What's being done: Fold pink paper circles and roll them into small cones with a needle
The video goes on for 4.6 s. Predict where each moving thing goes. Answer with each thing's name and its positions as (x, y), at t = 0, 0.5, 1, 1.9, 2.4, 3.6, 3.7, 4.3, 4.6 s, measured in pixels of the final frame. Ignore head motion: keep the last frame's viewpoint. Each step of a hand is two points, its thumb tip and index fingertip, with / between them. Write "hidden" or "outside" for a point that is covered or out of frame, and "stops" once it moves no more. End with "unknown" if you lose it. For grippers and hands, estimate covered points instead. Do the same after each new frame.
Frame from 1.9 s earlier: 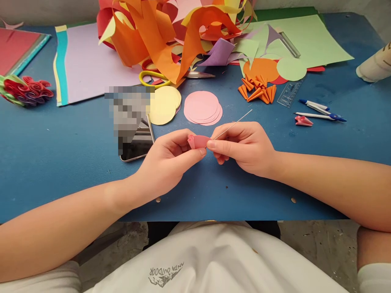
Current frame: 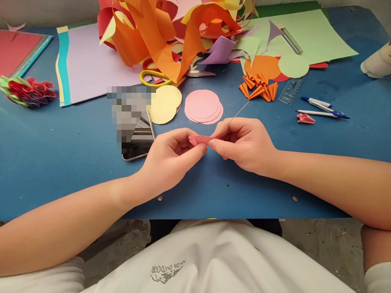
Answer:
folded pink paper piece: (200, 140) (202, 147) (202, 149) (200, 143) (199, 146) stops
long thin metal needle: (232, 120) (233, 120) (236, 122) (225, 114) (221, 115) (223, 118) (223, 116) (224, 120) (225, 121)
left hand: (210, 147)/(205, 152) (209, 154)/(207, 159) (211, 156)/(207, 162) (206, 151)/(205, 154) (207, 152)/(207, 157) (206, 151)/(206, 155) (207, 151)/(206, 155) (204, 154)/(203, 157) (206, 153)/(205, 158)
right hand: (204, 151)/(213, 146) (208, 151)/(225, 150) (209, 158)/(229, 153) (202, 150)/(208, 147) (205, 153)/(209, 152) (206, 147)/(204, 147) (207, 146)/(204, 148) (205, 150)/(203, 150) (203, 154)/(209, 151)

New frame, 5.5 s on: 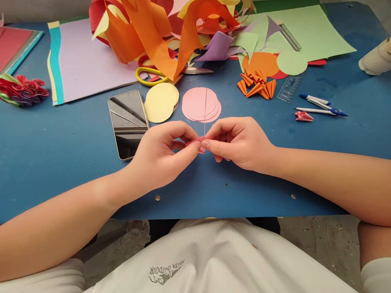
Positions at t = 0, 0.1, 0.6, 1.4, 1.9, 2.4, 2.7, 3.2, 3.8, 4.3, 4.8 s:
folded pink paper piece: (199, 142) (200, 144) (200, 157) (201, 147) (204, 149) (204, 152) (204, 150) (204, 152) (207, 150) stops
long thin metal needle: (205, 113) (205, 113) (194, 123) (179, 124) (177, 133) (178, 136) (178, 136) (178, 135) (180, 135) (179, 136) (179, 132)
left hand: (202, 146)/(202, 150) (202, 146)/(202, 152) (207, 149)/(207, 150) (205, 141)/(202, 140) (211, 139)/(200, 140) (212, 143)/(197, 137) (208, 141)/(196, 140) (213, 146)/(197, 137) (218, 147)/(207, 154) (218, 147)/(209, 155) (221, 148)/(210, 151)
right hand: (197, 154)/(206, 147) (197, 153)/(207, 148) (203, 156)/(210, 156) (202, 145)/(208, 150) (204, 140)/(207, 149) (200, 148)/(208, 148) (200, 140)/(207, 148) (200, 148)/(208, 148) (201, 143)/(214, 146) (203, 147)/(214, 147) (204, 149)/(215, 147)

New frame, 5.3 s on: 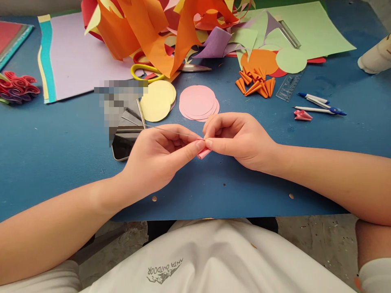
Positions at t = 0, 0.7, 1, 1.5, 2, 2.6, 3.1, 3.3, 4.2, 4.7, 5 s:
folded pink paper piece: (204, 151) (202, 154) (204, 156) (193, 138) (197, 141) (196, 139) (195, 140) (194, 140) (193, 142) (194, 138) (193, 137)
long thin metal needle: (175, 133) (179, 131) (185, 136) (203, 98) (227, 112) (224, 110) (223, 112) (221, 111) (217, 114) (222, 110) (218, 107)
left hand: (217, 147)/(207, 148) (209, 149)/(204, 151) (210, 153)/(205, 155) (209, 148)/(199, 141) (205, 150)/(201, 144) (206, 150)/(193, 137) (202, 149)/(197, 142) (203, 149)/(200, 144) (200, 149)/(199, 151) (205, 148)/(195, 144) (205, 148)/(193, 142)
right hand: (200, 147)/(211, 145) (205, 150)/(208, 153) (208, 154)/(211, 156) (198, 144)/(203, 144) (205, 147)/(210, 149) (205, 146)/(203, 148) (202, 146)/(205, 147) (202, 146)/(206, 148) (197, 153)/(208, 149) (196, 149)/(209, 146) (196, 147)/(200, 142)

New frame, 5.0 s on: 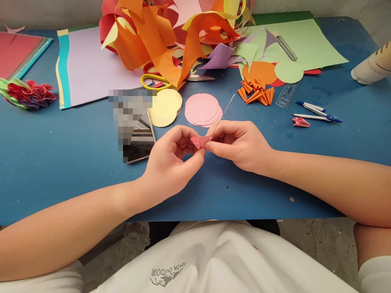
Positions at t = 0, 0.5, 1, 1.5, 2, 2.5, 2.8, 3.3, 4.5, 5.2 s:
long thin metal needle: (223, 115) (221, 115) (221, 117) (221, 118) (218, 115) (214, 114) (213, 113) (218, 119) (221, 114) (220, 117)
left hand: (211, 151)/(200, 146) (210, 151)/(198, 144) (209, 153)/(199, 144) (209, 154)/(199, 144) (208, 154)/(199, 144) (209, 157)/(203, 145) (207, 157)/(197, 137) (209, 158)/(199, 149) (213, 152)/(207, 142) (211, 152)/(204, 146)
right hand: (203, 150)/(206, 146) (203, 149)/(206, 149) (202, 148)/(207, 149) (202, 152)/(202, 150) (205, 148)/(202, 150) (203, 151)/(208, 151) (203, 149)/(201, 147) (202, 152)/(210, 152) (209, 149)/(215, 147) (205, 155)/(214, 151)

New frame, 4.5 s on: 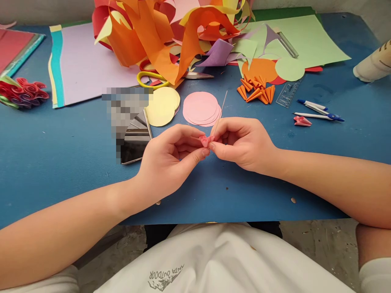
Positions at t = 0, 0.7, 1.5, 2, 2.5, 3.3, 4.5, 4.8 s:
long thin metal needle: (220, 113) (219, 116) (213, 119) (211, 120) (209, 117) (199, 115) (191, 120) (190, 119)
left hand: (212, 153)/(206, 143) (210, 152)/(203, 147) (210, 156)/(205, 148) (208, 150)/(206, 146) (212, 150)/(206, 145) (207, 148)/(204, 141) (204, 148)/(199, 136) (204, 147)/(198, 133)
right hand: (208, 150)/(214, 147) (204, 156)/(213, 152) (206, 159)/(219, 153) (201, 155)/(216, 150) (205, 164)/(213, 143) (206, 147)/(204, 144) (201, 147)/(204, 136) (204, 145)/(205, 133)

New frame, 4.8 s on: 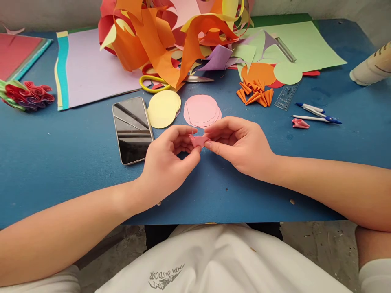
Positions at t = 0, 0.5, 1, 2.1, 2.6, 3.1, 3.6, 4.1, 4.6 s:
long thin metal needle: (191, 121) (193, 123) (188, 124) (196, 125) (197, 128) (202, 130) (205, 122) (207, 120) (210, 122)
left hand: (205, 148)/(198, 135) (207, 149)/(200, 138) (207, 149)/(201, 138) (209, 151)/(203, 144) (211, 147)/(202, 137) (209, 150)/(193, 142) (208, 150)/(200, 150) (206, 151)/(202, 150) (207, 151)/(204, 150)
right hand: (204, 146)/(205, 135) (201, 148)/(210, 135) (202, 151)/(205, 135) (201, 152)/(210, 137) (204, 147)/(204, 133) (206, 145)/(208, 138) (203, 149)/(211, 143) (206, 148)/(208, 144) (206, 147)/(207, 142)

